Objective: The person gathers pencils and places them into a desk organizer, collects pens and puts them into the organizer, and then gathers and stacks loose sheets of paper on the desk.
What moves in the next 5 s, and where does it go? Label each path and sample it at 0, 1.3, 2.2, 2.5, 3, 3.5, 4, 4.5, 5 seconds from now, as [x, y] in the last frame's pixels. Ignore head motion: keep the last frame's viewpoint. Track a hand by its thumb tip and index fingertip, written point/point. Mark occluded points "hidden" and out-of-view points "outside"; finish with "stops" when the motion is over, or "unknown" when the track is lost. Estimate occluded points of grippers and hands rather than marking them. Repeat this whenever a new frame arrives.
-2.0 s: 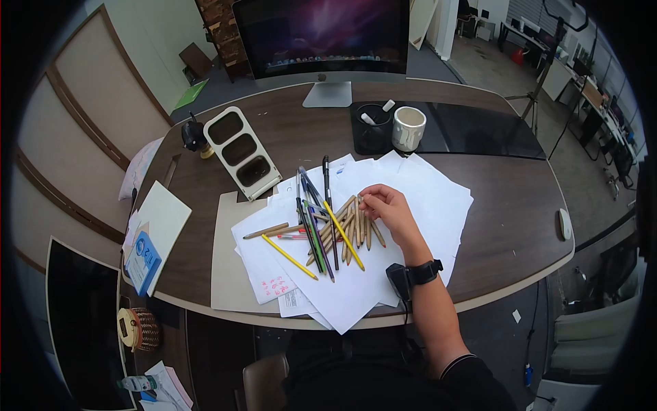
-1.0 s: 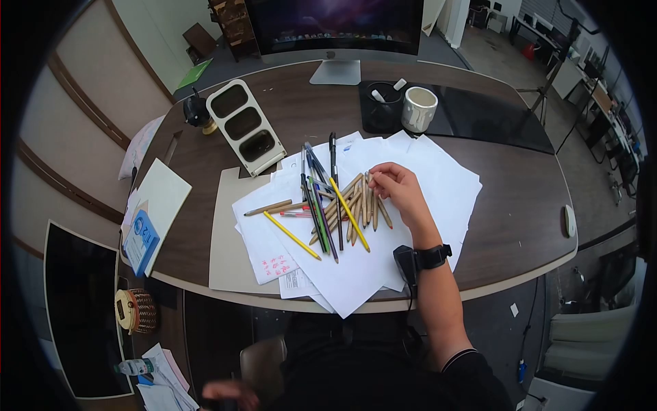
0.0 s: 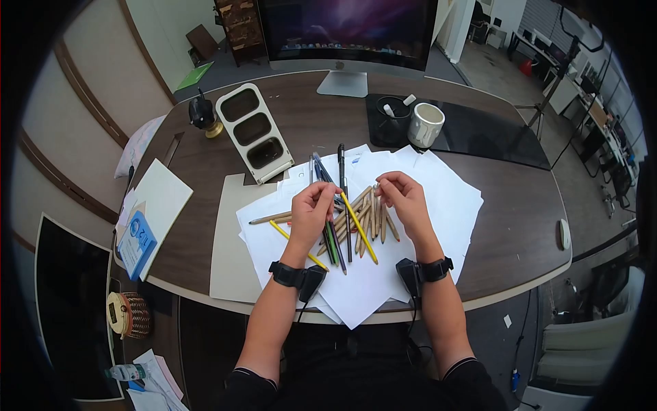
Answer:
bunch of long colored pencils: [332, 242] [332, 242] [332, 242] [332, 242] [332, 242] [325, 230] [305, 209] [287, 205] [287, 198]
yellow pencil: [297, 245] [297, 245] [291, 217] [303, 187] [318, 204] [324, 200] [298, 182] [272, 184] [281, 188]
yellow pencil: [359, 228] [359, 228] [359, 228] [359, 228] [359, 228] [359, 228] [352, 229] [357, 214] [358, 209]
left hand: [332, 187]/[339, 193] [326, 191]/[328, 195] [307, 220]/[297, 222] [305, 199]/[299, 185] [329, 217]/[310, 227] [327, 211]/[322, 222] [308, 186]/[314, 204] [283, 182]/[291, 199] [285, 174]/[292, 190]
right hand: [382, 181]/[376, 181] [378, 192]/[377, 192] [385, 189]/[383, 188] [370, 190]/[370, 190] [370, 189]/[368, 189] [360, 198]/[363, 201] [342, 232]/[356, 226] [351, 208]/[357, 214] [356, 196]/[355, 204]

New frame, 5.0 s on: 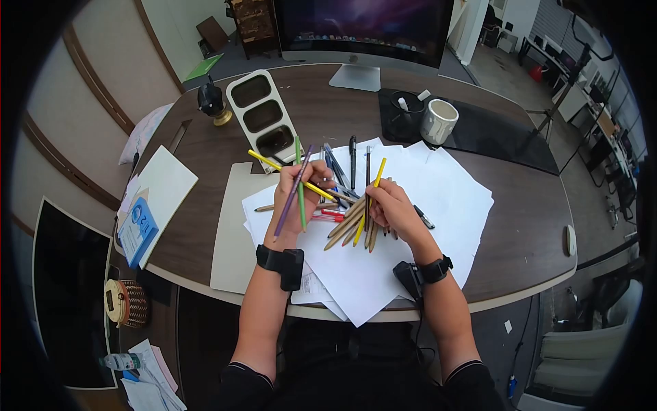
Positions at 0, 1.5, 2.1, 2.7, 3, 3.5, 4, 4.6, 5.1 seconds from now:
bunch of long colored pencils: [299, 185] [306, 178] [336, 179] [333, 177] [308, 168] [262, 116] [260, 105] [256, 99] [256, 99]
yellow pencil: [292, 176] [293, 178] [332, 185] [331, 182] [301, 170] [256, 117] hidden hidden hidden
yellow pencil: [370, 202] [320, 182] [345, 174] [337, 167] [312, 162] [268, 110] hidden hidden hidden
left hand: [296, 161]/[303, 178] [294, 162]/[306, 163] [352, 184]/[351, 177] [355, 184]/[355, 180] [318, 163]/[321, 159] [265, 108]/[273, 104] [257, 91]/[264, 88] [268, 100]/[280, 97] [289, 129]/[297, 138]
right hand: [369, 187]/[368, 196] [355, 188]/[352, 190] [363, 187]/[343, 181] [372, 181]/[365, 198] [371, 183]/[354, 192] [369, 187]/[358, 194] [363, 189]/[355, 195] [361, 192]/[355, 197] [370, 184]/[362, 189]

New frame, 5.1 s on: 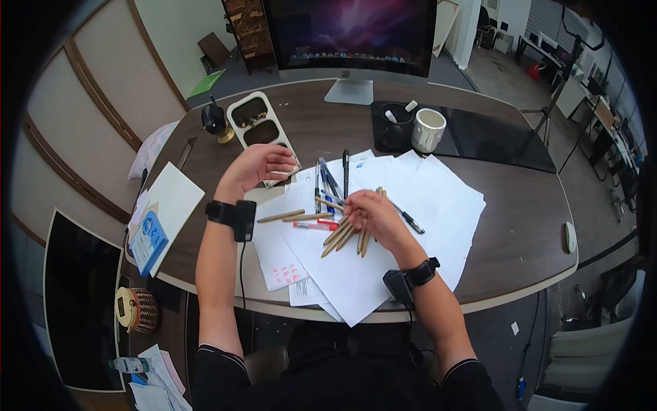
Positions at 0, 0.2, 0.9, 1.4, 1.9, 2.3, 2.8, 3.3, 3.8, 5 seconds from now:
bunch of short wooden pencils: [349, 232] [349, 232] [349, 232] [349, 232] [349, 232] [349, 232] [349, 232] [349, 232] [323, 214] [309, 201]
left hand: [283, 147]/[291, 155] [309, 203]/[310, 199] [291, 220]/[296, 210] [282, 216]/[285, 208] [364, 208]/[366, 219] [334, 190]/[349, 190] [326, 182]/[339, 180] [316, 182]/[327, 177] [348, 197]/[356, 198] [334, 190]/[342, 184]
right hand: [357, 194]/[350, 199] [368, 188]/[362, 192] [383, 190]/[378, 194] [380, 191]/[376, 195] [387, 181]/[375, 184] [385, 187]/[378, 176] [348, 217]/[339, 214] [387, 203]/[393, 209] [375, 197]/[373, 203] [376, 223]/[386, 226]

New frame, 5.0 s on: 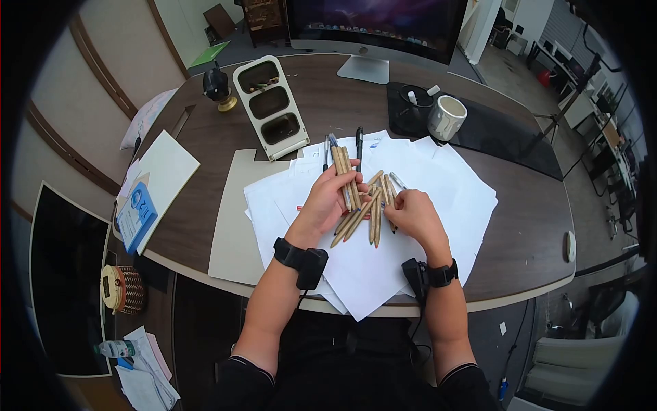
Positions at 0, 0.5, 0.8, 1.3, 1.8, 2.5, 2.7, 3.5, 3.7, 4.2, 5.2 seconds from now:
bunch of short wooden pencils: [346, 179] [365, 188] [357, 187] [344, 176] [362, 193] [345, 181] [334, 176] [346, 183] [351, 185] [366, 196] [357, 190]
left hand: [351, 169]/[359, 164] [368, 181]/[374, 177] [360, 177]/[369, 173] [346, 167]/[351, 161] [364, 179]/[376, 180] [350, 171]/[355, 167] [341, 166]/[345, 161] [354, 174]/[355, 170] [355, 174]/[360, 170] [367, 184]/[379, 186] [356, 174]/[369, 174]
right hand: [390, 209]/[400, 214] [372, 191]/[374, 199] [375, 190]/[377, 194] [406, 191]/[413, 192] [386, 186]/[388, 194] [387, 193]/[394, 206] [373, 216]/[391, 225] [389, 194]/[392, 206] [383, 185]/[377, 192] [368, 199]/[371, 209] [397, 176]/[395, 194]

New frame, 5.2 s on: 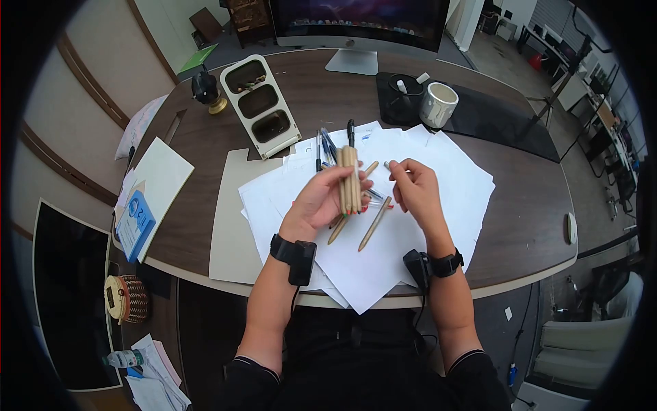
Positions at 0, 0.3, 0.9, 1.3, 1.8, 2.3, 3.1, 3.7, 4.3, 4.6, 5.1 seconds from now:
bunch of short wooden pencils: [349, 181] [320, 170] [320, 171] [323, 170] [328, 174] [358, 191] [356, 185] [359, 186] [350, 181] [355, 184] [312, 160]
left hand: [348, 166]/[361, 165] [322, 159]/[329, 153] [321, 159]/[327, 153] [324, 160]/[330, 153] [331, 162]/[337, 157] [361, 176]/[374, 176] [357, 169]/[367, 166] [360, 172]/[370, 167] [352, 167]/[363, 162] [359, 174]/[370, 166] [313, 149]/[323, 142]
right hand: [390, 165]/[389, 184] [372, 210]/[376, 220] [348, 219]/[343, 215] [356, 218]/[361, 222] [367, 198]/[368, 201] [363, 204]/[364, 203] [365, 194]/[371, 161] [361, 188]/[369, 166] [351, 229]/[352, 166] [351, 229]/[350, 172] [382, 176]/[379, 168]

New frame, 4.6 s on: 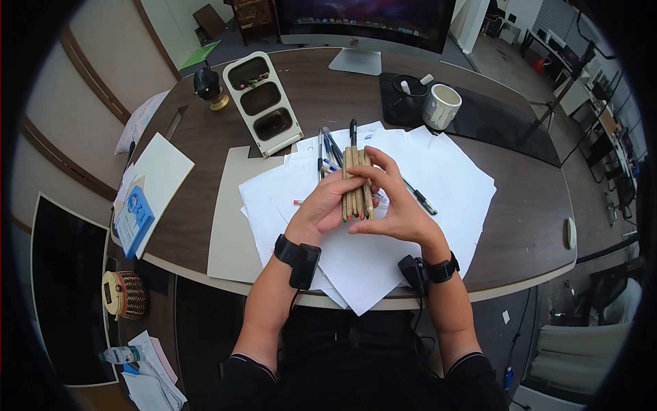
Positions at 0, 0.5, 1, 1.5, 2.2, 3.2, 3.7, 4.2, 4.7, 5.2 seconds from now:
bunch of short wooden pencils: [357, 184] [314, 159] [322, 166] [292, 159] [315, 164] [326, 172] [351, 175] [348, 180] [343, 183] [337, 173]
left hand: [361, 174]/[372, 166] [316, 148]/[326, 141] [322, 151]/[331, 150] [292, 144]/[297, 146] [315, 146]/[321, 151] [332, 155]/[333, 157] [377, 183]/[366, 174] [378, 189]/[361, 159] [374, 182]/[355, 166] [360, 167]/[350, 165]
right hand: [353, 230]/[353, 172] [384, 176]/[381, 168] [372, 186]/[375, 185] [366, 187]/[366, 177] [361, 169]/[362, 177] [355, 170]/[356, 173] [365, 173]/[348, 163] [362, 173]/[345, 165] [363, 178]/[342, 174] [380, 169]/[360, 168]

